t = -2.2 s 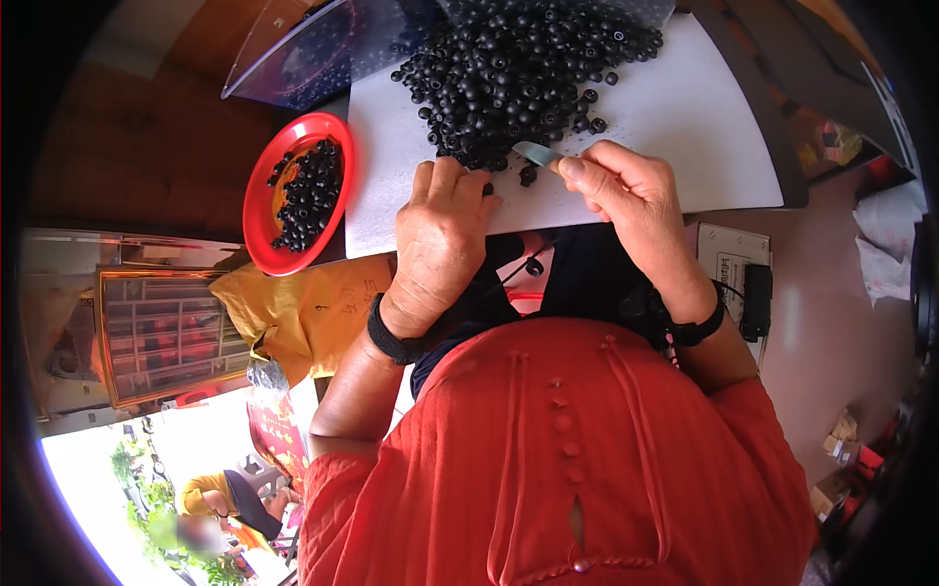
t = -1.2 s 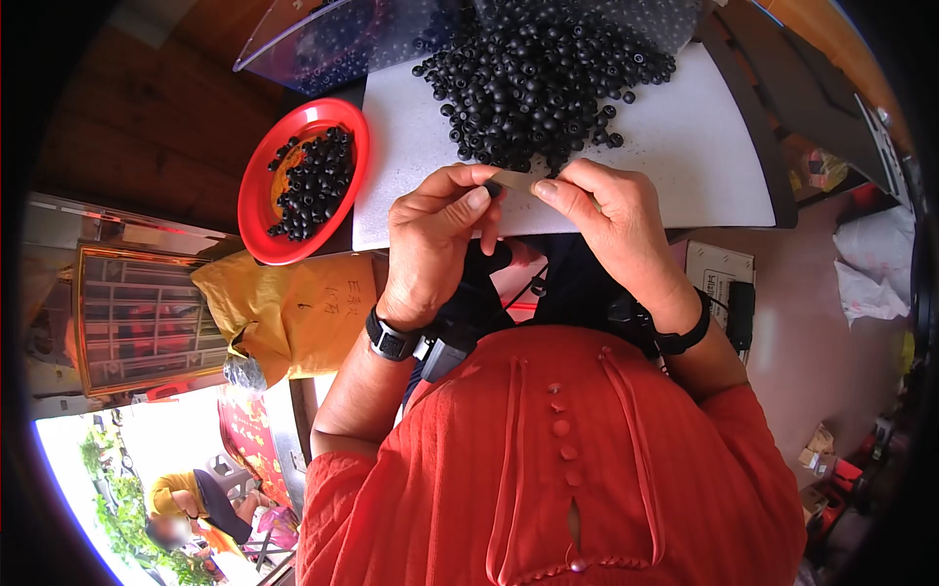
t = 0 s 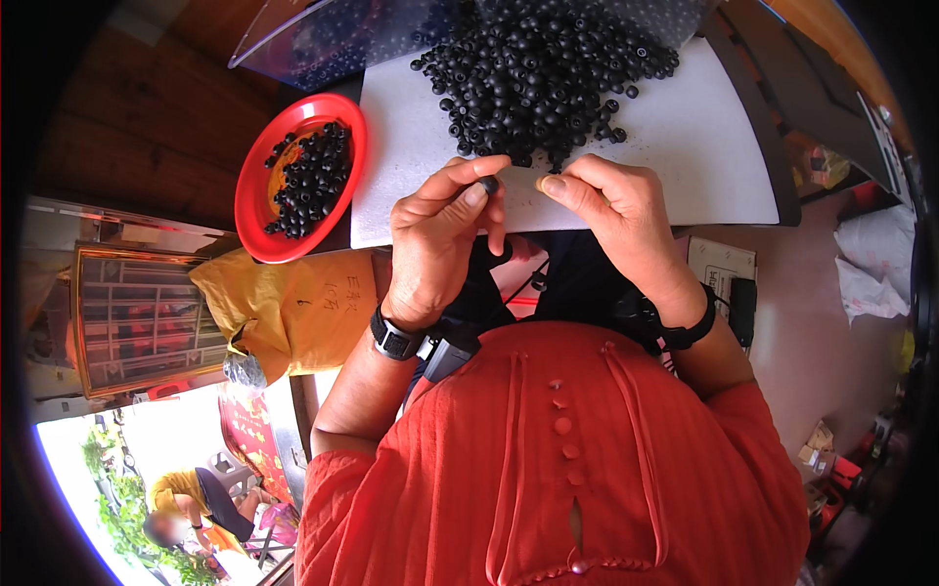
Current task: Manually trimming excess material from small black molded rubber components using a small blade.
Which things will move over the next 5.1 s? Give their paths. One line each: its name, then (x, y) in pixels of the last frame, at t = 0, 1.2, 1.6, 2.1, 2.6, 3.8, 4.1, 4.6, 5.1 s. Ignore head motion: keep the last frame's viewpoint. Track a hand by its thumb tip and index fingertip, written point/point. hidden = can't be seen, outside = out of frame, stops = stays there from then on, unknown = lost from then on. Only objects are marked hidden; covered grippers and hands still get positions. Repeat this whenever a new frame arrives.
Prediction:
small trimming knife: (540, 183) (563, 180) (621, 145) (622, 160) (563, 177) (523, 179) (521, 182) (531, 181) (520, 185)
small black rubber part: (487, 185) (457, 178) hidden hidden hidden hidden hidden hidden hidden
left hand: (481, 186)/(502, 160) (439, 180)/(454, 153) (369, 177)/(366, 152) (544, 183)/(543, 178) (463, 187)/(467, 178) (473, 190)/(487, 163) stops
right hand: (547, 180)/(570, 199) (571, 180)/(579, 195) (631, 143)/(614, 168) (630, 164)/(630, 189) (574, 177)/(591, 195) (531, 178)/(553, 195) (529, 182)/(556, 198) (539, 181)/(562, 195) (526, 185)/(561, 201)

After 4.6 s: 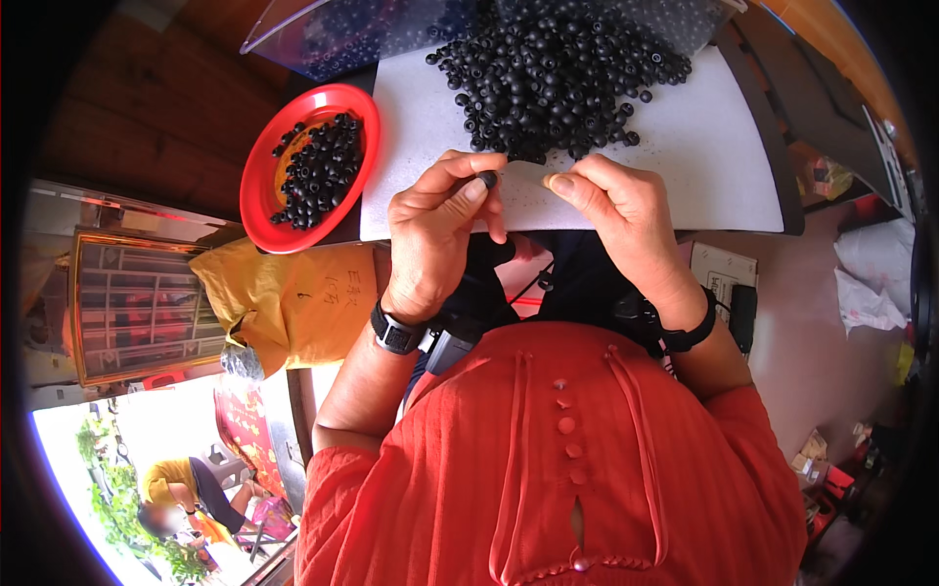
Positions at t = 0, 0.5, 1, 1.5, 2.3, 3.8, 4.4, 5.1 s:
small trimming knife: (544, 180) (533, 184) (576, 163) (605, 156) (602, 162) (543, 170) (542, 180) (543, 189)
left hand: (484, 183)/(503, 160) (484, 183)/(501, 159) (306, 161)/(305, 133) (527, 168)/(536, 151) (526, 168)/(530, 154) (491, 176)/(509, 149) (489, 180)/(511, 157) (493, 183)/(514, 160)
right hand: (553, 180)/(574, 195) (540, 184)/(573, 201) (581, 164)/(585, 186) (613, 157)/(620, 188) (610, 164)/(615, 187) (553, 171)/(575, 189) (548, 181)/(578, 195) (554, 187)/(573, 196)

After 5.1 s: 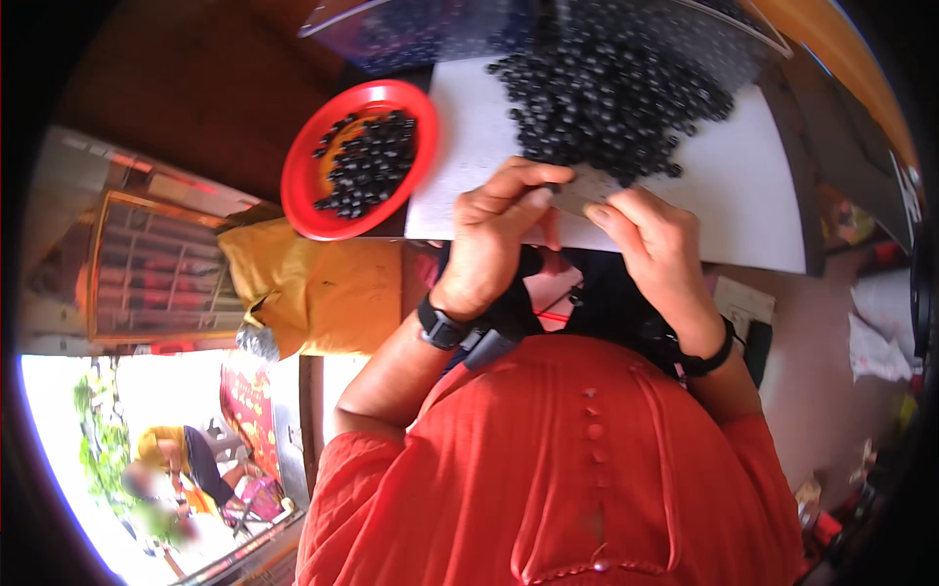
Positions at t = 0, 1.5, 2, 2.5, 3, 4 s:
small trimming knife: (590, 208) (616, 191) (597, 193) (594, 196) (591, 198) (586, 202)
right hand: (600, 208)/(617, 217) (623, 195)/(628, 207) (604, 196)/(618, 214) (603, 198)/(617, 213) (599, 200)/(619, 219) (594, 206)/(616, 218)

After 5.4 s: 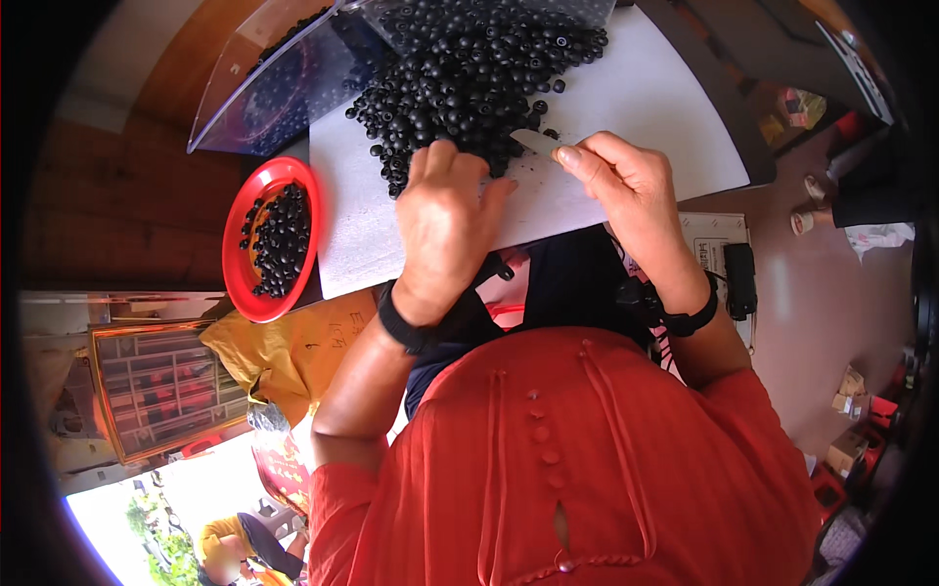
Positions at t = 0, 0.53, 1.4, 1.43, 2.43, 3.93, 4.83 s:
small trimming knife: (555, 151) (553, 156) (507, 174) (503, 176) (480, 191) (493, 187) (485, 184)
small black rubber part: hidden (502, 192) (457, 186) (453, 189) (434, 201) hidden hidden
left hand: (487, 190)/(473, 183) (498, 199)/(493, 190) (453, 192)/(463, 177) (446, 193)/(458, 179) (428, 204)/(444, 175) (286, 231)/(285, 203) (415, 212)/(414, 193)
right hand: (562, 150)/(581, 175) (562, 156)/(576, 175) (515, 170)/(536, 187) (508, 173)/(530, 189) (485, 188)/(515, 201) (498, 188)/(522, 199) (493, 184)/(522, 198)

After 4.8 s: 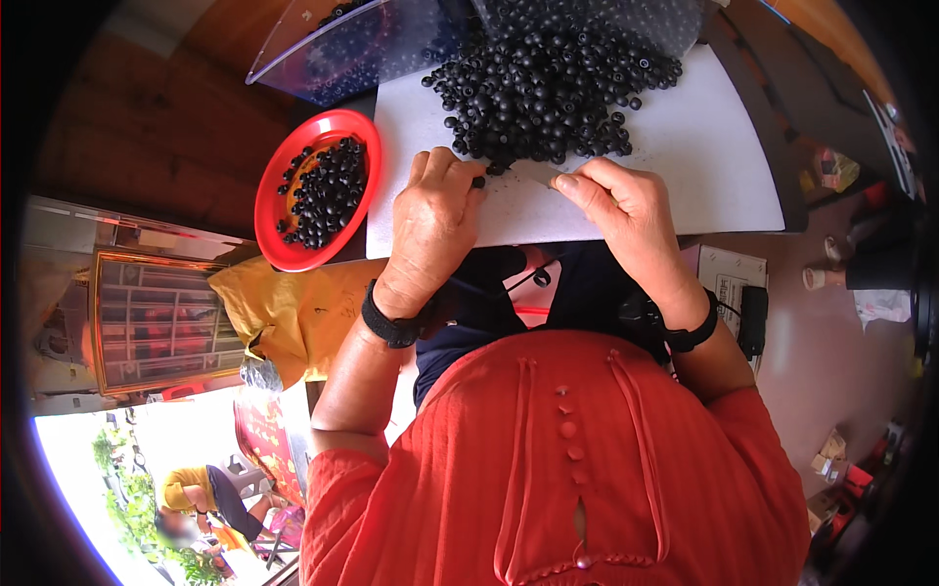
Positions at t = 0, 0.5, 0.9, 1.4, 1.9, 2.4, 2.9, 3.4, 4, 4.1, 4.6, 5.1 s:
small trimming knife: (555, 179) (543, 183) (546, 181) (544, 186) (535, 195) (562, 182) (571, 180) (566, 178) (546, 182) stops
small black rubber part: (478, 182) (487, 178) (495, 180) (499, 184) (494, 187) hidden hidden hidden hidden hidden hidden hidden
left hand: (473, 192)/(477, 173) (483, 187)/(494, 166) (491, 186)/(506, 165) (495, 189)/(513, 168) (493, 191)/(512, 171) (339, 193)/(340, 168) (498, 180)/(498, 161) (490, 188)/(494, 171) (486, 182)/(505, 160) stops
right hand: (564, 179)/(585, 200) (550, 184)/(575, 200) (553, 181)/(576, 199) (551, 186)/(578, 203) (545, 194)/(577, 205) (568, 183)/(579, 195) (578, 182)/(584, 199) (574, 178)/(590, 199) (553, 180)/(572, 196) stops

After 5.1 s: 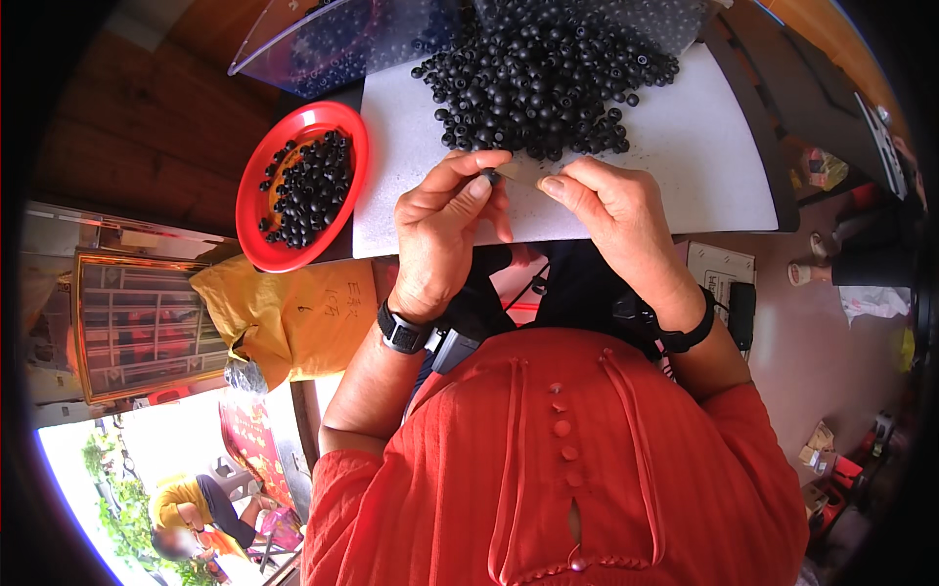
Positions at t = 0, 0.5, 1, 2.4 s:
small black rubber part: (490, 176) (490, 179) (491, 177) (330, 172)
left hand: (481, 179)/(503, 155) (481, 178)/(502, 161) (483, 179)/(502, 157) (328, 184)/(335, 155)

